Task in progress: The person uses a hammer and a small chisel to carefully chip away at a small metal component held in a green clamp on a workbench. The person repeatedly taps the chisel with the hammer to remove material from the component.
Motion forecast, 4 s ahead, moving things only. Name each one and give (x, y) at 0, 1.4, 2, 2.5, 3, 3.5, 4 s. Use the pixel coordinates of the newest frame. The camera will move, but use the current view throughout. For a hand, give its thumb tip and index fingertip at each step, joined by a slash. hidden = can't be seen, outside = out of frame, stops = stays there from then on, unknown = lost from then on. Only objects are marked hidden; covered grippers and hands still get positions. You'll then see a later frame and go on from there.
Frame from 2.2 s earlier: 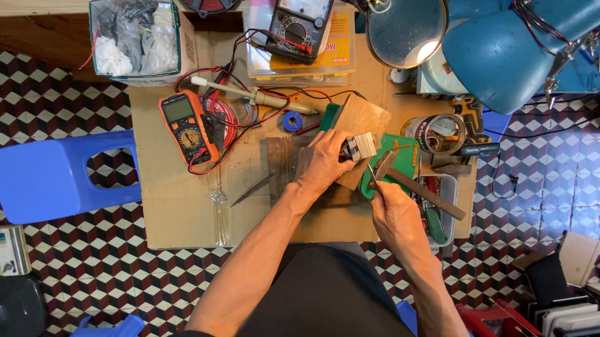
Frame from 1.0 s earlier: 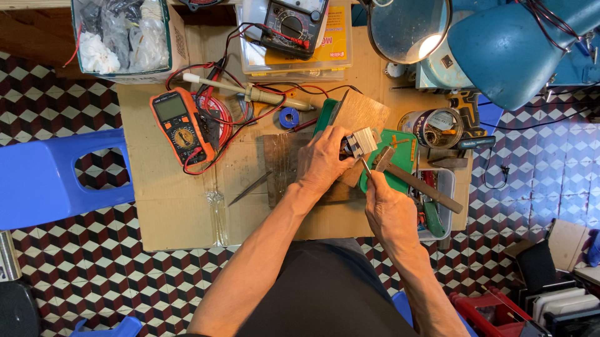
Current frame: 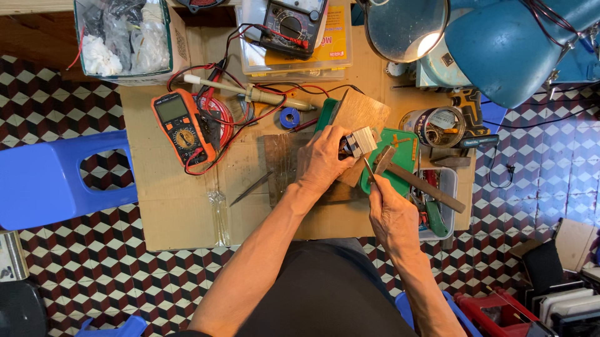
right hand: (372, 185)/(371, 176) (368, 181)/(364, 175) (368, 183)/(366, 172) (365, 185)/(366, 167) (364, 185)/(362, 169) (382, 192)/(379, 174) (390, 214)/(387, 180)

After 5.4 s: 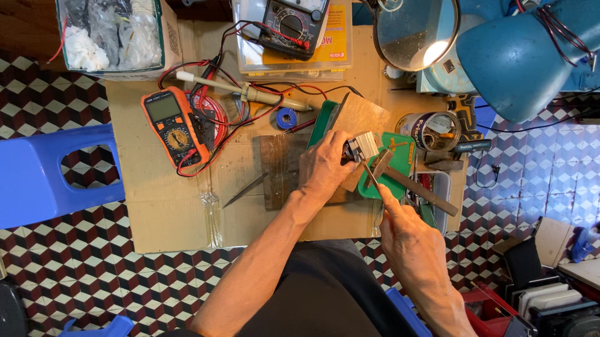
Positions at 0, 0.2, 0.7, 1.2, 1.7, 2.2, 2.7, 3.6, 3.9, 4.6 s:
right hand: (385, 218)/(382, 184) (385, 219)/(383, 185) (384, 221)/(383, 189) (380, 228)/(379, 191) (380, 220)/(381, 185) (392, 222)/(393, 194) (389, 216)/(387, 189) stops

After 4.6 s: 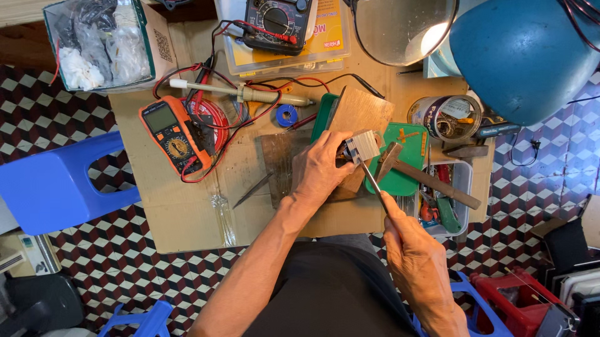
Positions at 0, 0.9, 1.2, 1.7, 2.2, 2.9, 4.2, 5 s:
orange-handled knife (chisel blade): (385, 205) (383, 205) (383, 217) (382, 225) (381, 226) (382, 226) (380, 224) (376, 224)
wooden-handled hammer: (424, 179) (424, 179) (424, 179) (424, 179) (424, 179) (426, 182) (443, 184) (429, 193)
small laminated metal transformer component: (361, 147) (361, 147) (360, 152) (362, 163) stops
left hand: (353, 167)/(348, 137) (352, 165)/(347, 139) (350, 167)/(349, 141) (379, 210)/(391, 223) (379, 213)/(396, 216) (381, 213)/(398, 218) (382, 210)/(398, 228) (379, 213)/(394, 222)
right hand: (387, 226)/(385, 193) (381, 232)/(381, 193) (383, 231)/(383, 198) (379, 230)/(399, 192) (383, 250)/(404, 197) (409, 185)/(411, 169) (432, 200)/(433, 169) (419, 210)/(419, 183)

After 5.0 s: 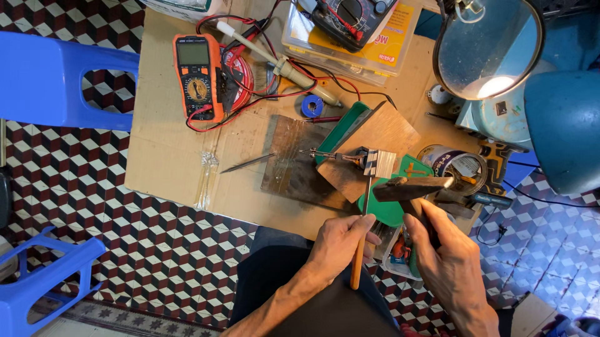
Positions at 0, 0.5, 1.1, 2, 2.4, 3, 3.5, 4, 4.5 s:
orange-handled knife (chisel blade): (363, 224) (362, 223) (385, 213) (385, 213) (385, 213) (385, 213) (385, 213) hidden hidden
wooden-handled hammer: (421, 213) (424, 214) (406, 218) (406, 218) (406, 218) (406, 218) (406, 218) hidden hidden
small laminated metal transformer component: (376, 163) (376, 163) (376, 163) (377, 149) (379, 147) (380, 145) (378, 149) (377, 154) (377, 154)
left hand: (368, 217)/(376, 232) (368, 214)/(373, 233) (346, 190)/(343, 174) (364, 167)/(368, 143) (364, 168)/(371, 139) (368, 165)/(370, 140) (368, 167)/(369, 144) (368, 172)/(370, 147) (369, 171)/(369, 150)
right hand: (410, 222)/(417, 200) (412, 220)/(426, 205) (406, 193)/(407, 188) (374, 160)/(380, 161) (374, 158)/(379, 160) (375, 158)/(381, 156) (374, 162)/(381, 163) (375, 160)/(382, 164) (375, 155)/(382, 161)

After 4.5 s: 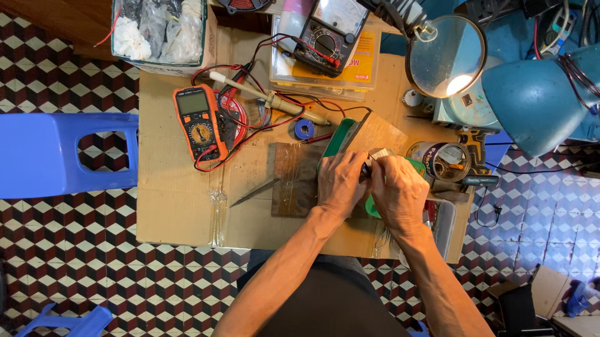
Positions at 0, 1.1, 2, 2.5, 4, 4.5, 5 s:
right hand: (373, 162)/(380, 166) (372, 155)/(375, 155) (378, 171)/(382, 169) stops

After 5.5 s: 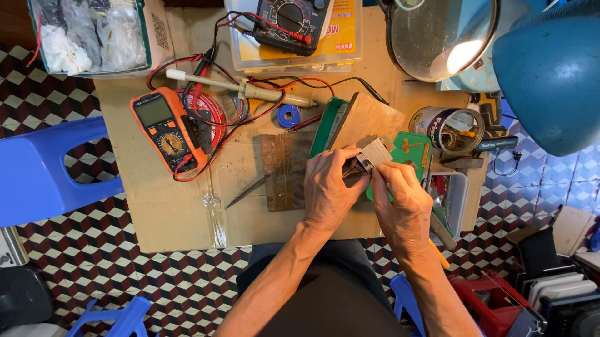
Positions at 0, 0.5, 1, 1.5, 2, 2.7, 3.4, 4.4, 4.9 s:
wooden-handled hammer: (421, 211) (421, 211) (421, 211) (422, 205) (436, 205) (416, 189) (410, 188) (411, 191) (402, 190)
small laminated metal transformer component: (371, 156) (370, 151) (369, 152) (376, 161) (373, 168) (371, 169) stops
left hand: (368, 175)/(355, 153) (366, 173)/(353, 150) (367, 175)/(352, 151) (368, 178)/(359, 156) (370, 189)/(358, 158) (364, 186)/(357, 160) stops
right hand: (374, 174)/(379, 168) (371, 165)/(374, 160) (368, 164)/(373, 159) (414, 207)/(427, 190) (429, 209)/(434, 199) (408, 202)/(415, 175) (404, 201)/(411, 177) (402, 203)/(408, 179) (398, 202)/(404, 180)

